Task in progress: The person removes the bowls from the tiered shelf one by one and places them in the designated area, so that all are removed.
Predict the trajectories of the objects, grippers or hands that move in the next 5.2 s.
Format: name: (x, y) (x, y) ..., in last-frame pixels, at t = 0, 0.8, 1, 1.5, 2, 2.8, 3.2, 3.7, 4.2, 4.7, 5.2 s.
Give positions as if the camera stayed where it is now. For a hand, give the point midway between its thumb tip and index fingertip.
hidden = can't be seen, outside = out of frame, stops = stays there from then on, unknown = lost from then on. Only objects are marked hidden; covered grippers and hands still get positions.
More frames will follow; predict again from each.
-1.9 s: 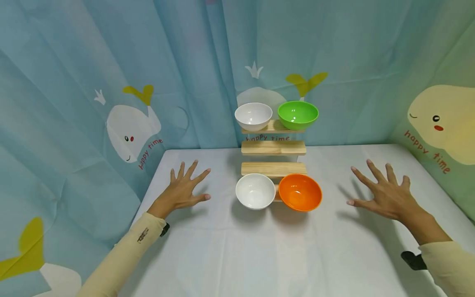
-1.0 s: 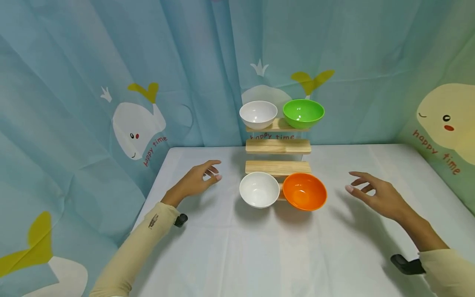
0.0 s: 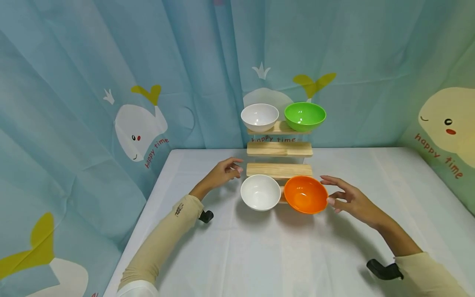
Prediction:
orange bowl: (306, 195) (306, 195) (306, 195) (306, 195) (307, 195) (315, 200) (316, 213) (299, 235) (273, 244) (263, 243) (256, 241)
right hand: (333, 188) (326, 193) (324, 193) (323, 195) (323, 197) (333, 200) (334, 214) (319, 233) (291, 242) (280, 241) (274, 241)

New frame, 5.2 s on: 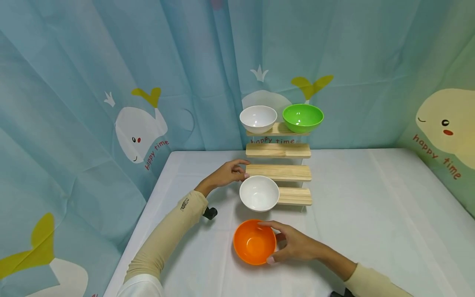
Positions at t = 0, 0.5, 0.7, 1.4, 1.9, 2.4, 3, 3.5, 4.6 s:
right hand: (272, 241) (270, 240) (269, 239) (272, 240) (284, 237) (305, 226) (305, 197) (288, 194) (274, 195)

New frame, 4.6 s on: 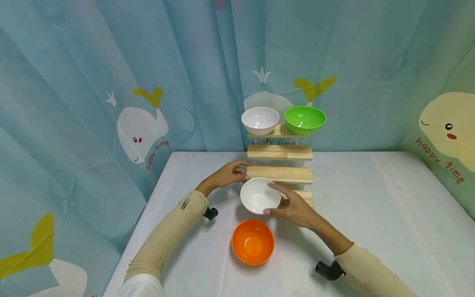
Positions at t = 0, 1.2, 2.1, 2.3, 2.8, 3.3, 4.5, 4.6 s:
white bowl: (260, 196) (264, 197) (280, 201) (284, 203) (290, 211) (295, 217) (297, 235) (297, 236)
right hand: (275, 197) (278, 199) (296, 203) (299, 205) (306, 212) (312, 217) (314, 235) (314, 236)

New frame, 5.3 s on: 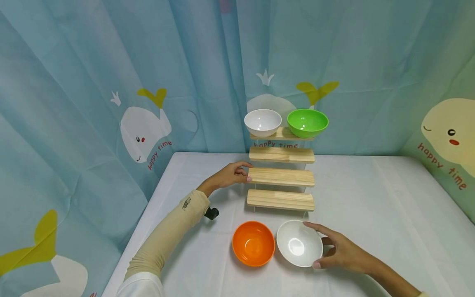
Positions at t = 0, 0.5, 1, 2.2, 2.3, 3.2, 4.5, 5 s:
right hand: (319, 242) (321, 245) (322, 244) (351, 191) (355, 179) (341, 113) (323, 121) (323, 122)

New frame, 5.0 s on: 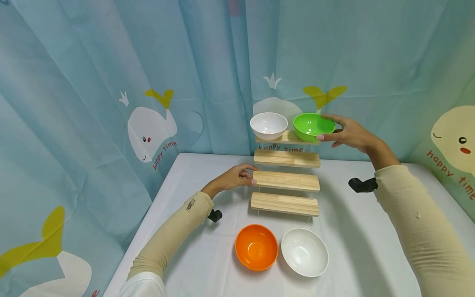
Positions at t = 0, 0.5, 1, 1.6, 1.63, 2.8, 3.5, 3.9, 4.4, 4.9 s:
green bowl: (314, 127) (314, 128) (317, 128) (320, 129) (320, 129) (344, 147) (363, 186) (365, 208) (359, 234) (359, 251)
right hand: (330, 126) (330, 126) (333, 126) (336, 128) (337, 128) (362, 148) (383, 189) (385, 210) (378, 235) (378, 248)

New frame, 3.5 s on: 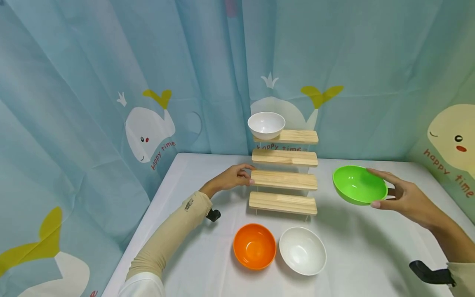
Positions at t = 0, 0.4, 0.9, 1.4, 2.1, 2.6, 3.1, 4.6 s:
green bowl: (360, 185) (362, 206) (357, 233) (356, 249) (357, 256) stops
right hand: (379, 187) (382, 208) (375, 233) (375, 246) (375, 251) (374, 253) (389, 233) (291, 121)

